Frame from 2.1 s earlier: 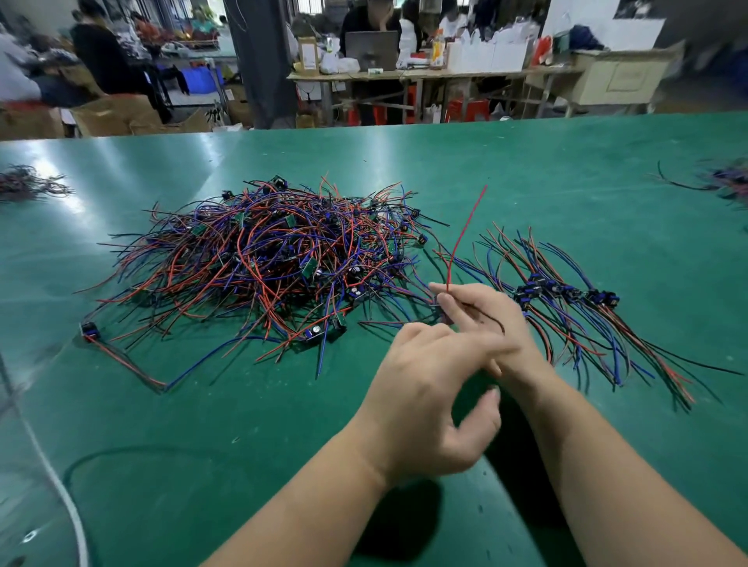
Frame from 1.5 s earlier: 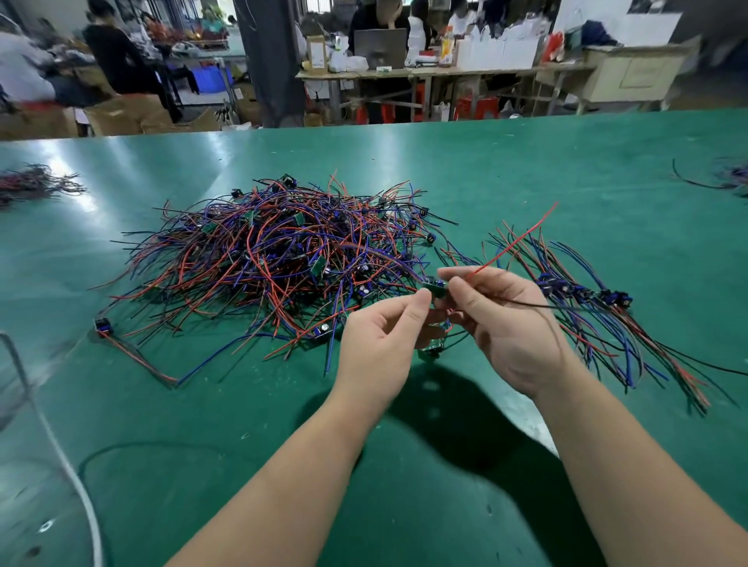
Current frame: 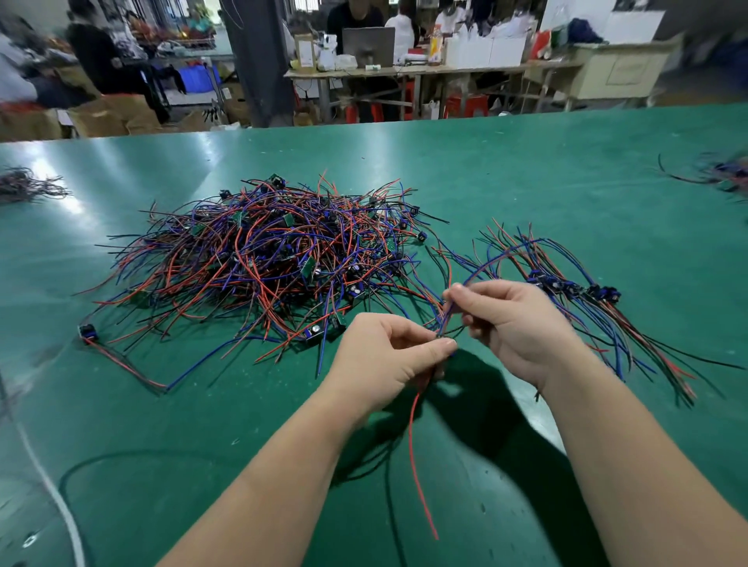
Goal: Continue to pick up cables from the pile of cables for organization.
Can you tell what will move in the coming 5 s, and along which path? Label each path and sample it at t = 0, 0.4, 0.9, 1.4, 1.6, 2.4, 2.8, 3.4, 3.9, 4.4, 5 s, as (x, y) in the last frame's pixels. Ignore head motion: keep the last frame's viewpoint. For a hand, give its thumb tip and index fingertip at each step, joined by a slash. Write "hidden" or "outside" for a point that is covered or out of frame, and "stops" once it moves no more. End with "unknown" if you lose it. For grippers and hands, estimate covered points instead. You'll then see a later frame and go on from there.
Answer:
red, blue and black wired module: (437, 341) (444, 386) (438, 302) (428, 288) (464, 290) (450, 390) (453, 407) (434, 300) (522, 312) hidden hidden
red, blue and black wired module: hidden hidden hidden hidden hidden hidden hidden hidden hidden (383, 289) (340, 269)
left hand: (453, 345)/(446, 350) (470, 387)/(450, 391) (430, 300)/(453, 307) (439, 300)/(431, 308) (457, 341)/(458, 310) (469, 384)/(460, 384) (475, 403)/(462, 398) (406, 298)/(425, 311) (433, 351)/(451, 334) (383, 300)/(400, 278) (335, 261)/(361, 263)
right hand: (449, 293)/(443, 300) (518, 250)/(526, 258) (469, 284)/(469, 272) (449, 282)/(451, 286) (471, 267)/(463, 268) (492, 270)/(495, 276) (531, 257)/(525, 273) (426, 313)/(425, 292) (519, 314)/(509, 317) (482, 298)/(474, 287) (454, 316)/(440, 307)

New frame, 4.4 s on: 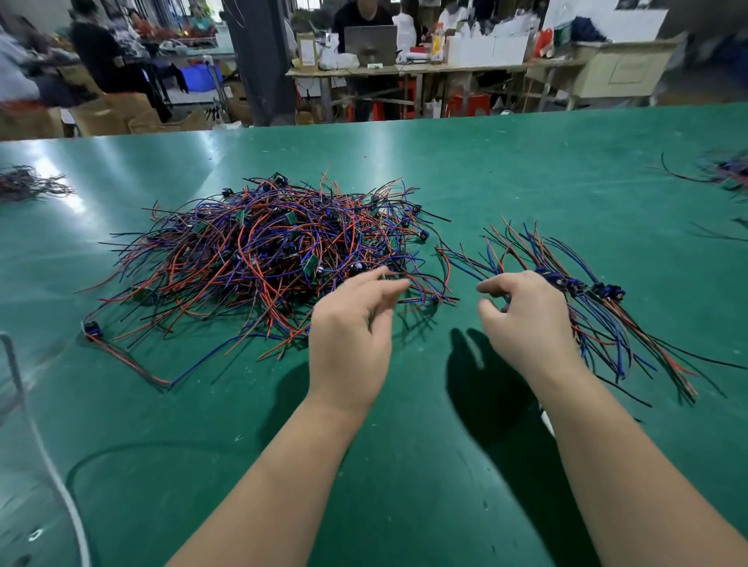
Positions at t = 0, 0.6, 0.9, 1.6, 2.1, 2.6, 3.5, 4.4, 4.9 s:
red, blue and black wired module: (386, 286) (343, 266) (411, 293) (463, 369) (441, 359) (435, 356) (425, 293) (448, 293) (442, 331)
left hand: (385, 297)/(403, 275) (338, 259)/(364, 261) (402, 288)/(413, 292) (470, 383)/(465, 377) (446, 371)/(443, 365) (442, 365)/(446, 353) (428, 296)/(430, 306) (465, 331)/(451, 311) (457, 333)/(453, 341)
right hand: (484, 296)/(476, 285) (457, 314)/(443, 305) (429, 305)/(419, 285) (498, 271)/(501, 272) (522, 256)/(515, 273) (526, 262)/(531, 278) (434, 307)/(426, 284) (459, 277)/(454, 275) (441, 313)/(439, 316)

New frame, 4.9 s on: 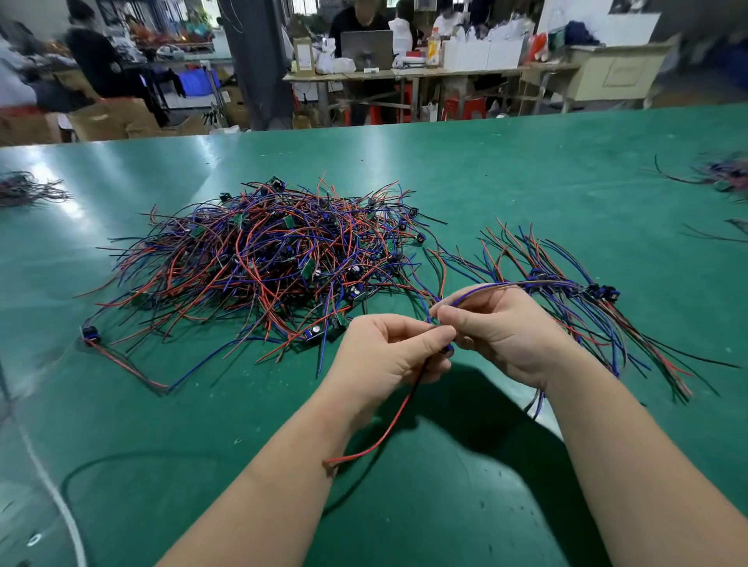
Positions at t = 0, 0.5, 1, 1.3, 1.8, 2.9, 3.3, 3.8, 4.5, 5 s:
red, blue and black wired module: (438, 333) (451, 374) (458, 381) (404, 319) (504, 259) hidden hidden hidden (514, 317) (514, 317)
red, blue and black wired module: hidden hidden hidden hidden hidden (486, 265) (485, 256) (424, 346) (440, 347) (427, 295)
left hand: (453, 334)/(449, 342) (470, 373)/(459, 379) (473, 370)/(463, 377) (407, 306)/(406, 319) (394, 298)/(414, 317) (429, 306)/(442, 290) (420, 315)/(423, 297) (443, 351)/(439, 354) (453, 347)/(442, 346) (427, 301)/(415, 306)
right hand: (436, 315)/(435, 318) (520, 259)/(521, 263) (545, 244)/(534, 264) (431, 298)/(435, 280) (492, 266)/(497, 238) (464, 282)/(447, 268) (497, 249)/(491, 242) (416, 330)/(431, 341) (548, 256)/(546, 254) (443, 288)/(431, 281)

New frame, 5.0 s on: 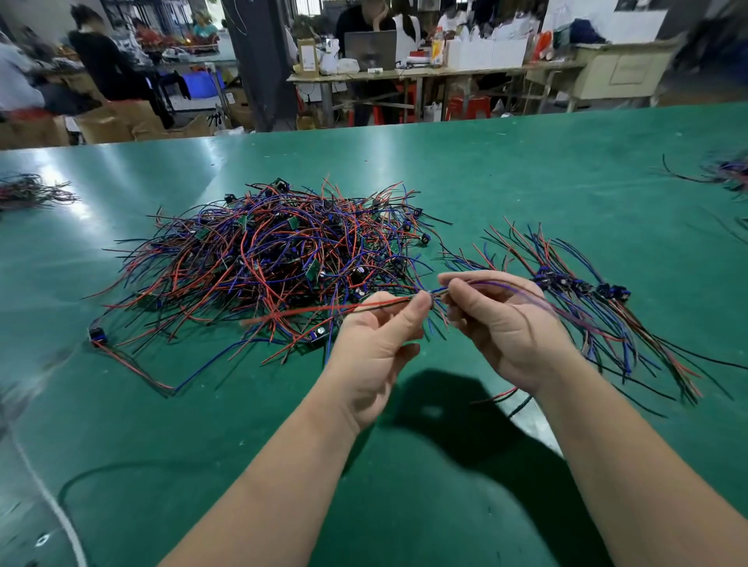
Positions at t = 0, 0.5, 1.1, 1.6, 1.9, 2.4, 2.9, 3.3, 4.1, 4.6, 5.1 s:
red, blue and black wired module: (432, 297) (455, 338) (462, 382) (465, 408) (447, 360) (442, 311) (499, 304) hidden hidden hidden hidden
red, blue and black wired module: hidden hidden hidden hidden hidden hidden hidden hidden (405, 291) (453, 299) (445, 309)
left hand: (433, 303)/(421, 307) (448, 321)/(457, 337) (475, 366)/(468, 377) (486, 392)/(472, 407) (457, 342)/(449, 353) (426, 316)/(442, 308) (417, 318)/(436, 308) (393, 320)/(409, 310) (403, 295)/(409, 287) (443, 323)/(444, 310) (448, 326)/(460, 325)
right hand: (449, 290)/(437, 282) (443, 307)/(438, 295) (475, 292)/(467, 289) (509, 265)/(518, 278) (542, 247)/(508, 272) (440, 319)/(435, 307) (489, 307)/(483, 295) (429, 334)/(418, 326) (417, 360)/(432, 380) (460, 282)/(443, 281) (450, 289)/(436, 283)

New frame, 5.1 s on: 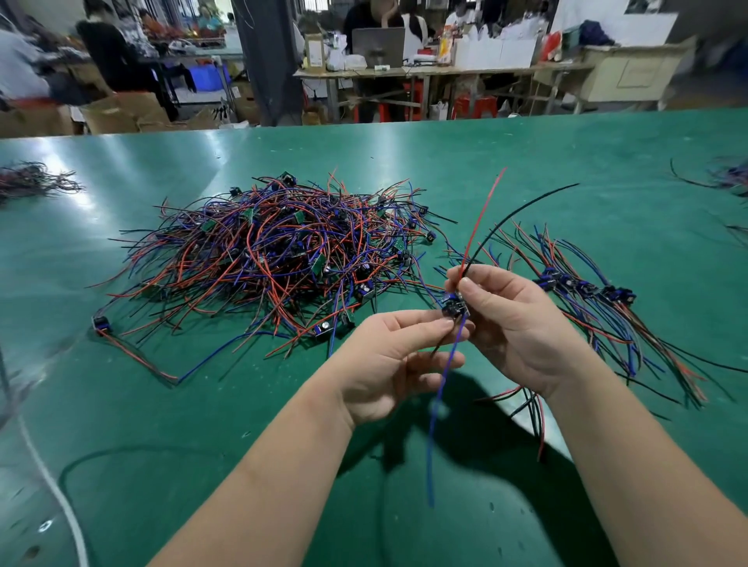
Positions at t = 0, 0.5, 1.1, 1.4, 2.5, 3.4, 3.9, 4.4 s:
red, blue and black wired module: (453, 306) (446, 332) (477, 396) (435, 295) (456, 326) (492, 400) (435, 325) (544, 271)
left hand: (456, 324)/(468, 323) (458, 334)/(448, 351) (489, 402)/(476, 411) (445, 302)/(439, 312) (464, 335)/(454, 337) (497, 416)/(483, 409) (446, 331)/(440, 334) (449, 345)/(464, 328)
right hand: (458, 287)/(445, 280) (435, 312)/(437, 322) (519, 262)/(527, 270) (478, 280)/(483, 280) (441, 304)/(443, 308) (508, 269)/(513, 269) (461, 285)/(465, 288) (527, 267)/(534, 263)

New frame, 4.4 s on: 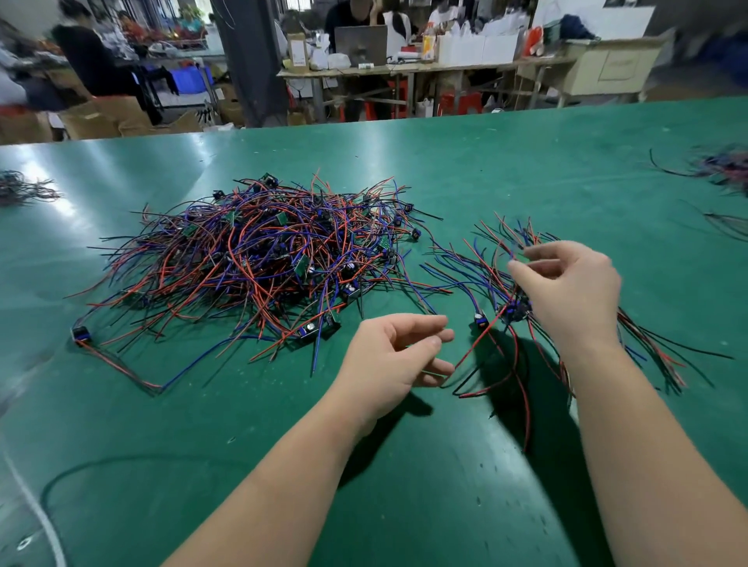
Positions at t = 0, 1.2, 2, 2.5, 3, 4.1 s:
red, blue and black wired module: hidden hidden (380, 314) (416, 287) (443, 330) (460, 376)
left hand: (433, 341)/(447, 324) (391, 335)/(416, 325) (366, 301)/(388, 309) (429, 313)/(430, 312) (439, 358)/(445, 369) (464, 383)/(456, 389)
right hand: (508, 260)/(515, 256) (485, 326)/(477, 324) (398, 319)/(379, 318) (426, 309)/(415, 325) (438, 323)/(427, 325) (503, 254)/(504, 260)

